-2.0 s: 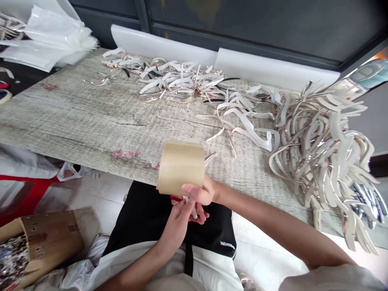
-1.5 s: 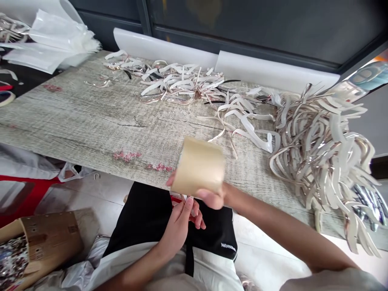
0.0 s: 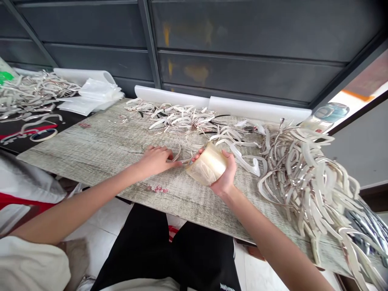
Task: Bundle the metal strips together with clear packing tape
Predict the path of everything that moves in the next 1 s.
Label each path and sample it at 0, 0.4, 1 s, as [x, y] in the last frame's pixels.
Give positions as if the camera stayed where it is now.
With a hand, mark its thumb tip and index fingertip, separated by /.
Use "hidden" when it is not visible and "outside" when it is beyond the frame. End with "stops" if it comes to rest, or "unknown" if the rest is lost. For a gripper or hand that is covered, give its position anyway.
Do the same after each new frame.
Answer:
bunch of curved white metal strips: [178, 157] [172, 164] [155, 167]
left hand: [182, 162]/[170, 162] [170, 170]/[165, 172] [155, 166]/[152, 166]
right hand: [224, 150]/[203, 151] [229, 148]/[210, 146] [228, 147]/[208, 146]

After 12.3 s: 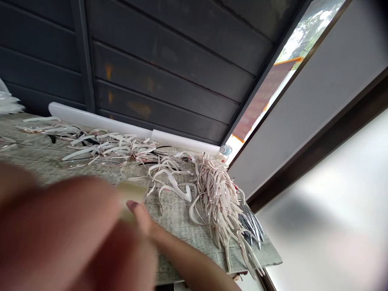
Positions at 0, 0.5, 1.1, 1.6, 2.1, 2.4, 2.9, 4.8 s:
bunch of curved white metal strips: hidden hidden hidden [149, 147] [143, 142] [133, 139] [79, 228] outside

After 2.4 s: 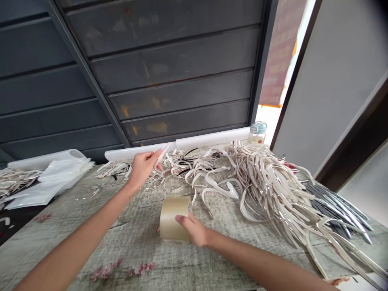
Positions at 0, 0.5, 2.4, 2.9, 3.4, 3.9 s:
roll of clear packing tape: [175, 218] [178, 220] [180, 218] [181, 226] [185, 215] [179, 248]
bunch of curved white metal strips: [161, 157] [153, 239] outside [187, 289] [182, 277] outside
left hand: [162, 151]/[160, 164] [147, 221]/[147, 227] outside outside outside outside
right hand: [176, 215]/[167, 218] [177, 216]/[168, 220] [179, 217]/[169, 217] [178, 236]/[166, 242] [191, 202]/[172, 213] outside/[174, 280]

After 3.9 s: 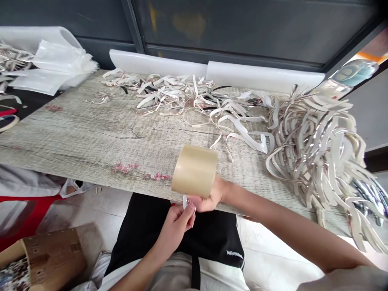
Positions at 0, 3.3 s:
roll of clear packing tape: [195, 171] [216, 152]
bunch of curved white metal strips: [186, 201] [189, 185]
left hand: [196, 203]/[188, 226] [187, 208]/[192, 223]
right hand: [185, 198]/[184, 191] [222, 153]/[184, 154]

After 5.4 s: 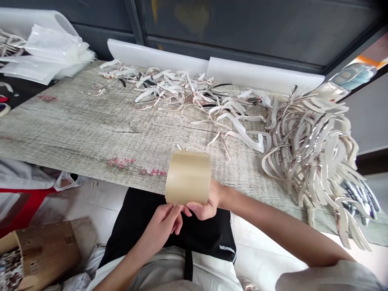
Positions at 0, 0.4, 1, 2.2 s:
roll of clear packing tape: hidden [221, 156] [213, 143] [209, 155]
bunch of curved white metal strips: hidden [187, 177] [187, 175] [190, 188]
left hand: [184, 203]/[180, 225] [184, 195]/[185, 217] [184, 196]/[181, 221] [190, 204]/[176, 224]

